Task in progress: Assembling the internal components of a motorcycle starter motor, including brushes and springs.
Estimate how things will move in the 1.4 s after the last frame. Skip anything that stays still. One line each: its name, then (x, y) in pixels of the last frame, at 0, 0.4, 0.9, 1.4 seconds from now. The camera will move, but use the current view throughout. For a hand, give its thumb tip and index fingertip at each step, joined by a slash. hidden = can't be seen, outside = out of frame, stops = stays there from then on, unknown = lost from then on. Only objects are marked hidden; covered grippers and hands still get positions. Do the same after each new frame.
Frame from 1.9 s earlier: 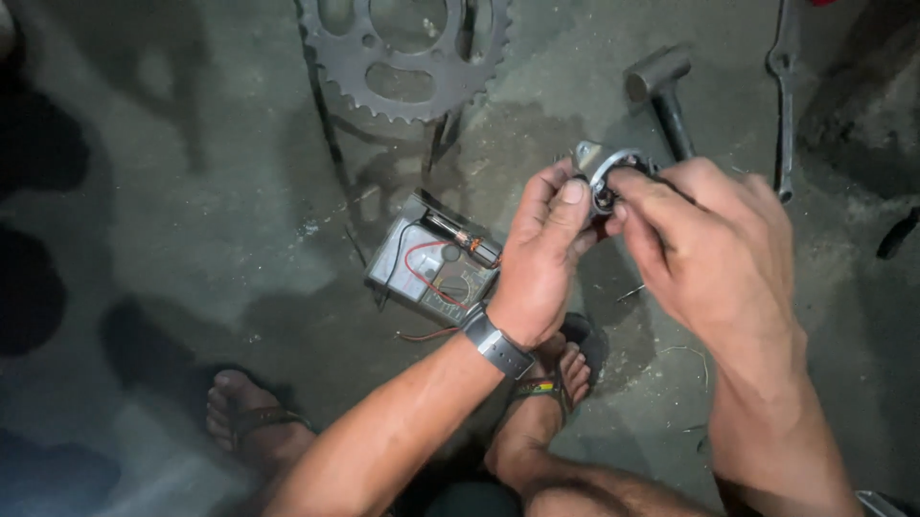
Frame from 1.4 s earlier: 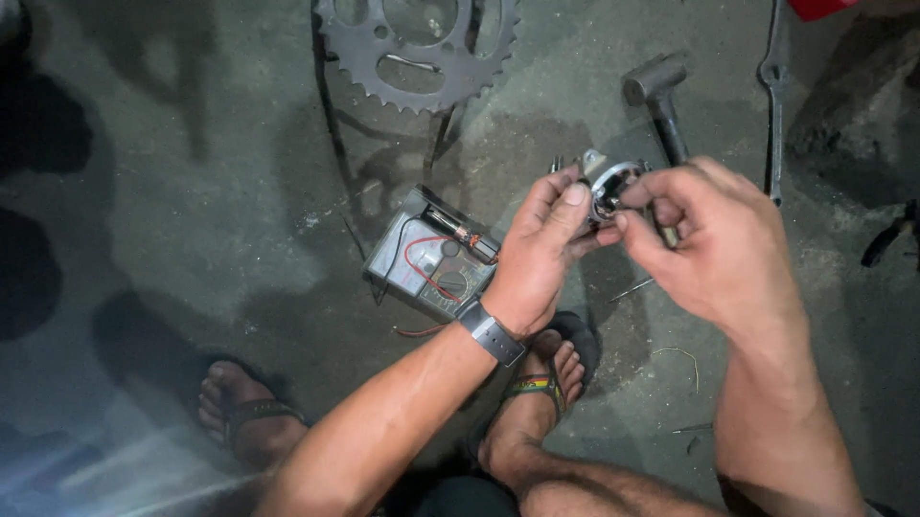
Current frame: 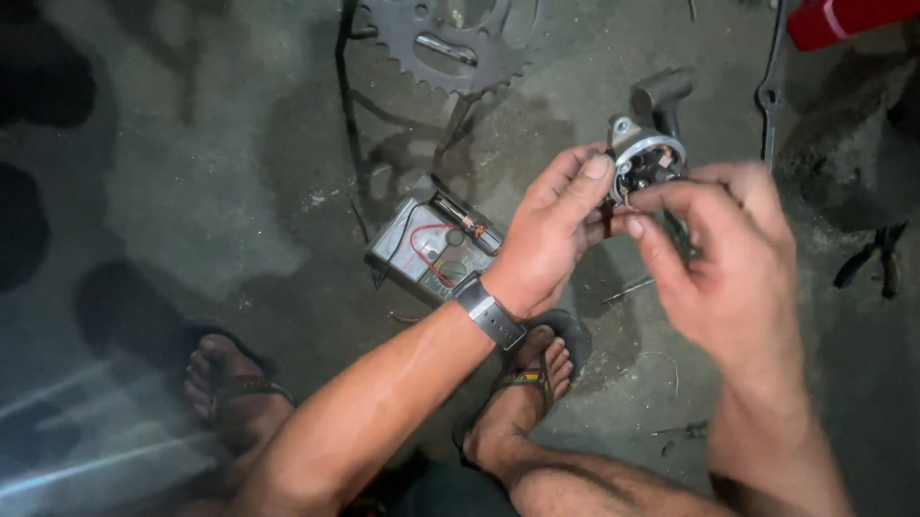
right hand: (636, 224)/(651, 199) (715, 170)/(739, 151) (678, 144)/(702, 134) (699, 140)/(696, 129)

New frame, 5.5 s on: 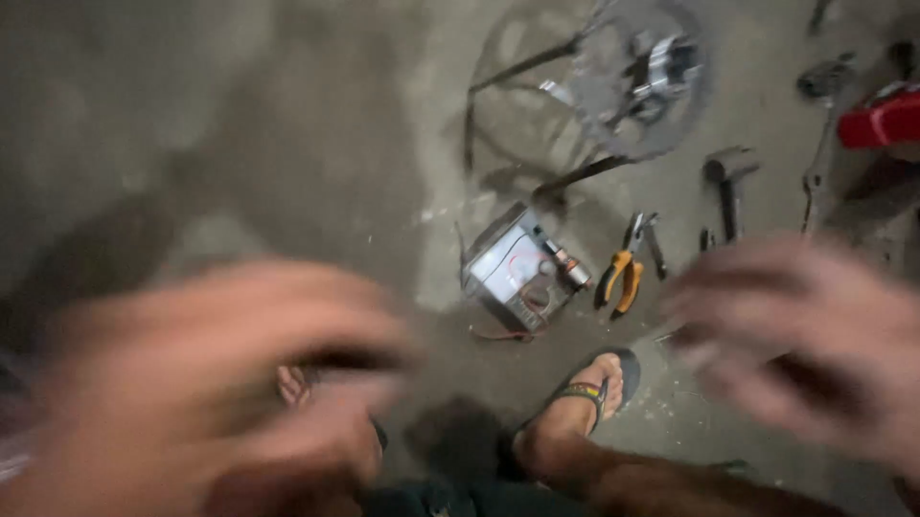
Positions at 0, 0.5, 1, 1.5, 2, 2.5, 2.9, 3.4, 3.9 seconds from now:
round metal starter motor brush housing: (666, 68) (666, 68) (666, 68) (666, 68) (666, 68) (666, 68) (663, 57) (743, 217) (764, 220)
small coil brush spring: hidden hidden hidden (733, 253) (750, 220) (766, 188) (778, 164) (784, 238) hidden
left hand: (404, 333)/(411, 303) (738, 389)/(735, 320) (733, 297)/(726, 243) (717, 284)/(716, 252) (643, 195)/(652, 186) (725, 62)/outside (668, 100)/(684, 0) (733, 245)/(751, 171) (744, 218)/(765, 186)

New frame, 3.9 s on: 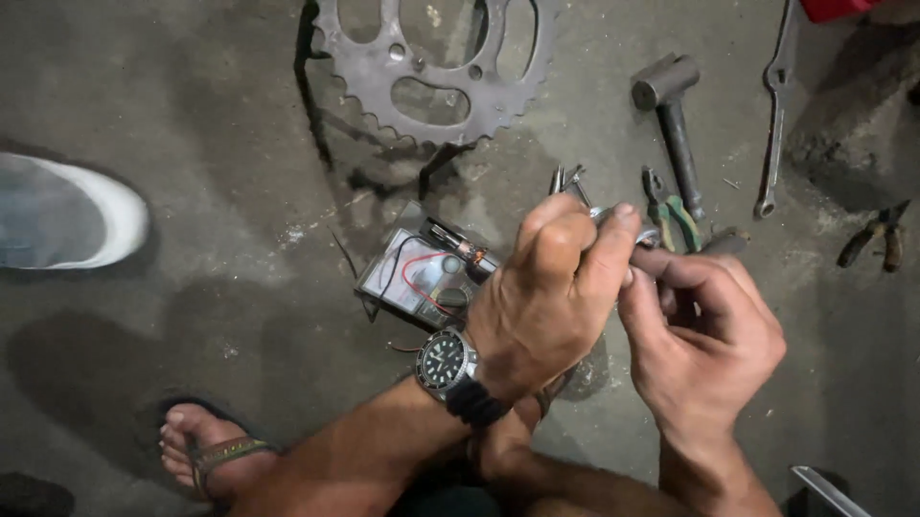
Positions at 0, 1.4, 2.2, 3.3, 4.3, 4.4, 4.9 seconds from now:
round metal starter motor brush housing: (641, 240) (616, 252) (508, 38) (508, 18) (501, 17) (501, 17) (507, 36)
small coil brush spring: hidden hidden hidden (410, 10) (588, 182) hidden hidden
left hand: (616, 240)/(624, 206) (616, 292)/(606, 196) (274, 38)/outside (399, 28)/outside (548, 184)/(527, 84) (524, 148)/outside (511, 120)/outside
right hand: (632, 262)/(647, 280) (627, 285)/(656, 202) (486, 131)/outside (534, 126)/outside (597, 176)/(620, 165) (629, 114)/(657, 113) (535, 34)/(558, 39)

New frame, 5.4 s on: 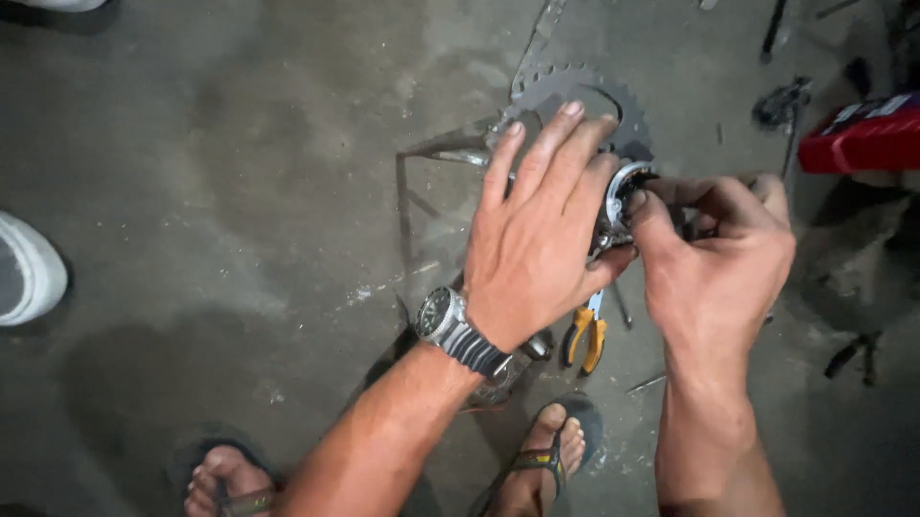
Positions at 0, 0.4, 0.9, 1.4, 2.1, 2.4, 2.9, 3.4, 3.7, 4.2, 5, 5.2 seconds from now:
left hand: (626, 250)/(608, 161) (606, 260)/(611, 162) (609, 253)/(611, 160) (605, 250)/(608, 161) (591, 246)/(606, 159) (609, 256)/(606, 159) (629, 237)/(608, 155) (648, 228)/(614, 156) (637, 244)/(614, 156) (639, 242)/(621, 151) (623, 248)/(601, 169) (624, 245)/(606, 160)
right hand: (651, 199)/(656, 183) (643, 195)/(647, 185) (638, 198)/(636, 200) (647, 200)/(646, 198) (641, 198)/(636, 198) (638, 193)/(632, 201) (652, 208)/(633, 179) (660, 231)/(646, 180) (694, 231)/(688, 181) (814, 241)/(912, 210) unknown

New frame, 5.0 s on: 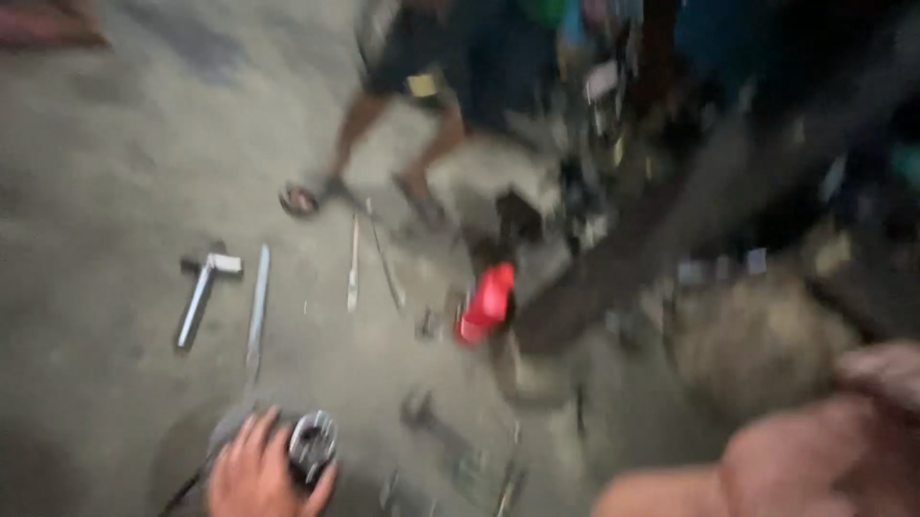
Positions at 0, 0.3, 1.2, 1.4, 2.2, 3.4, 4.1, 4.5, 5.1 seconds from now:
round metal starter motor brush housing: (312, 439) (317, 433) (317, 440) (314, 430) (318, 417) (315, 420) stops
left hand: (333, 460)/(288, 427) (334, 458)/(290, 420) (332, 467)/(291, 416) (324, 469)/(294, 410) (326, 444)/(284, 400) (324, 445)/(290, 408) stops
right hand: outside/(803, 359) (726, 361)/(799, 295) (459, 384)/(460, 359) (399, 392)/(395, 373) (327, 417)/(309, 385) (378, 397)/(376, 385) (341, 433)/(327, 424) (345, 431)/(335, 419) (344, 429)/(334, 428)

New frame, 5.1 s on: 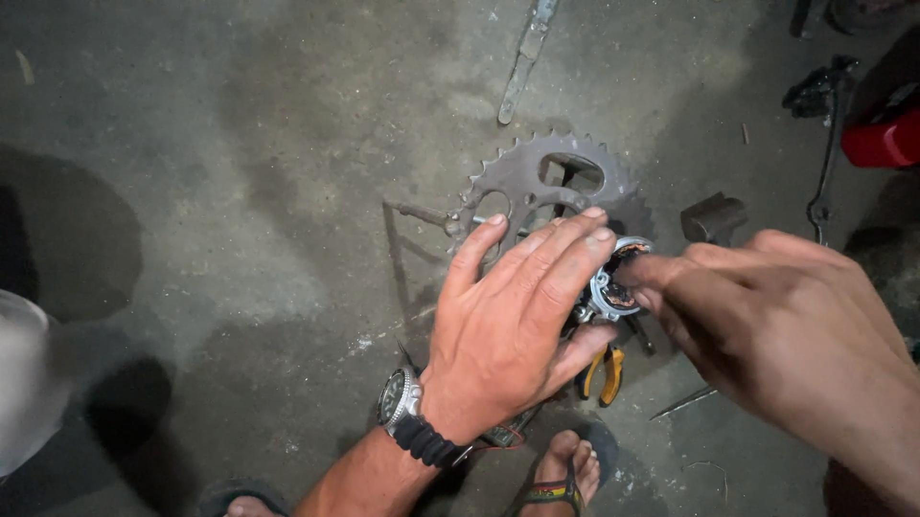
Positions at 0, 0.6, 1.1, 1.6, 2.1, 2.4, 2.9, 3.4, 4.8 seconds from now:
right hand: (656, 298)/(635, 280) (667, 314)/(621, 280) (655, 297)/(625, 274) (648, 289)/(630, 277) (650, 294)/(632, 273) (639, 289)/(634, 272) (630, 282)/(638, 269) (663, 313)/(619, 283) (701, 287)/(690, 256)

